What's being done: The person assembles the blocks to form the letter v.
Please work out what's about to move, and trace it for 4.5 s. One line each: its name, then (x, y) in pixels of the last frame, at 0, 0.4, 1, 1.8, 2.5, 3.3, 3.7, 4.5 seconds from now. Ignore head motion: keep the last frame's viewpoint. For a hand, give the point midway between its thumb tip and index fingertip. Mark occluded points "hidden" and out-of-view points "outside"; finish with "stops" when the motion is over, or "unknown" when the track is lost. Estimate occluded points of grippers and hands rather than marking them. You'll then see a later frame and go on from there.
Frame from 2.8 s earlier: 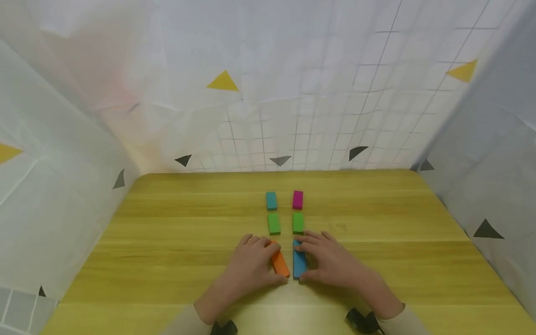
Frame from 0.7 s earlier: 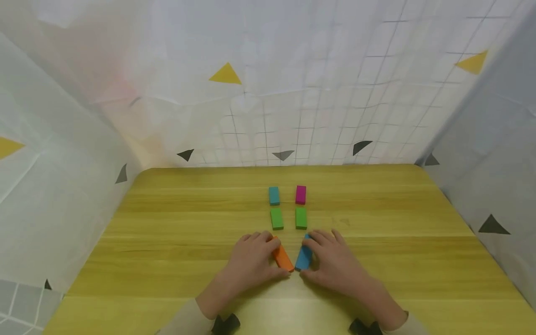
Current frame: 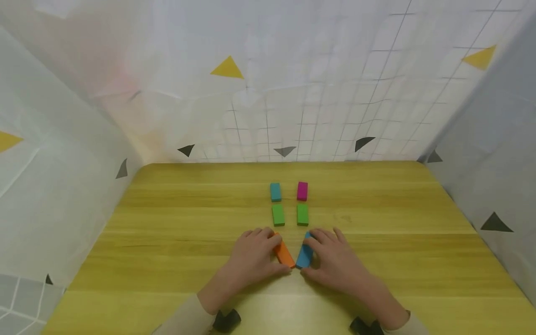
left hand: (291, 259) (290, 260) (291, 259) (308, 274) (309, 282) stops
right hand: (307, 259) (307, 257) (308, 256) (320, 235) (320, 223) (308, 217) stops

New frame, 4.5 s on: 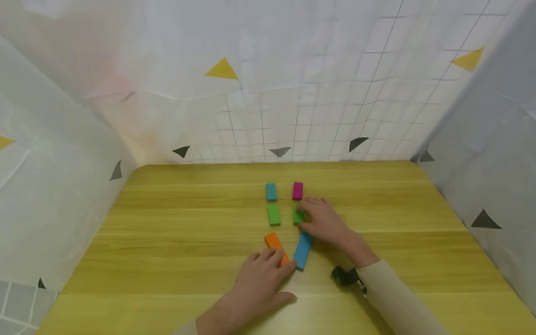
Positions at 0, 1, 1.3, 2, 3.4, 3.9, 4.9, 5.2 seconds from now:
short green block: (298, 214) (306, 215) (309, 219) (310, 221) stops
right hand: (303, 219) (311, 220) (313, 223) (314, 226) (315, 228) (315, 228) (311, 208) (309, 202)

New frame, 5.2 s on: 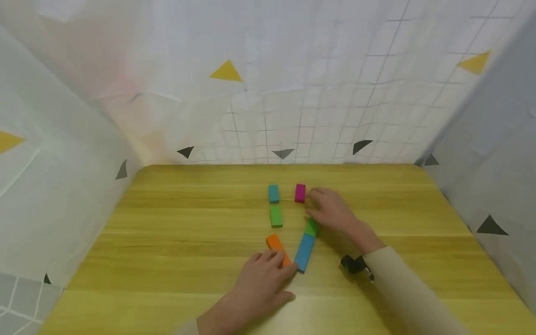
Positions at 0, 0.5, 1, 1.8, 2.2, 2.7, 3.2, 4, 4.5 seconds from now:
short magenta block: (300, 193) (300, 193) (300, 193) (300, 194) (301, 194) (303, 195) (306, 198) (314, 202) (317, 204)
right hand: (312, 204) (310, 195) (305, 197) (306, 197) (306, 197) (310, 199) (312, 202) (320, 206) (322, 209)

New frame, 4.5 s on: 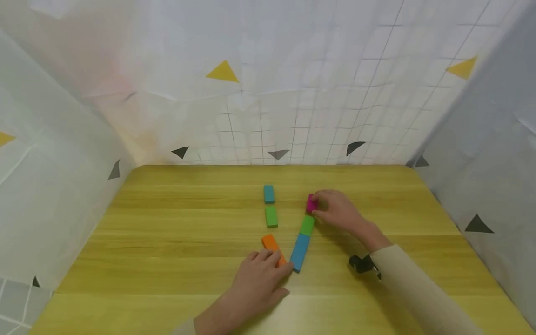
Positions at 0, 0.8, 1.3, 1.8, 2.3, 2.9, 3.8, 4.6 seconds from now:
left hand: (297, 281) (296, 280) (296, 281) (297, 281) (296, 280) (296, 276) (287, 247) (276, 226)

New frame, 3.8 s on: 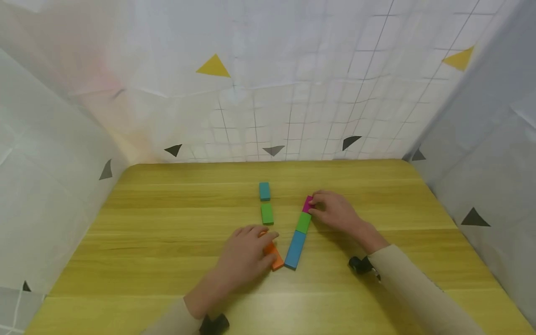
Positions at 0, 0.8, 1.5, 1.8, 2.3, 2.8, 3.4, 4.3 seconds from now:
short green block: (267, 214) (267, 214) (267, 214) (267, 214) (267, 214) (266, 213) (265, 212) (256, 218)
left hand: (283, 245) (271, 224) (271, 214) (274, 213) (274, 216) (273, 216) (271, 217) (262, 223)

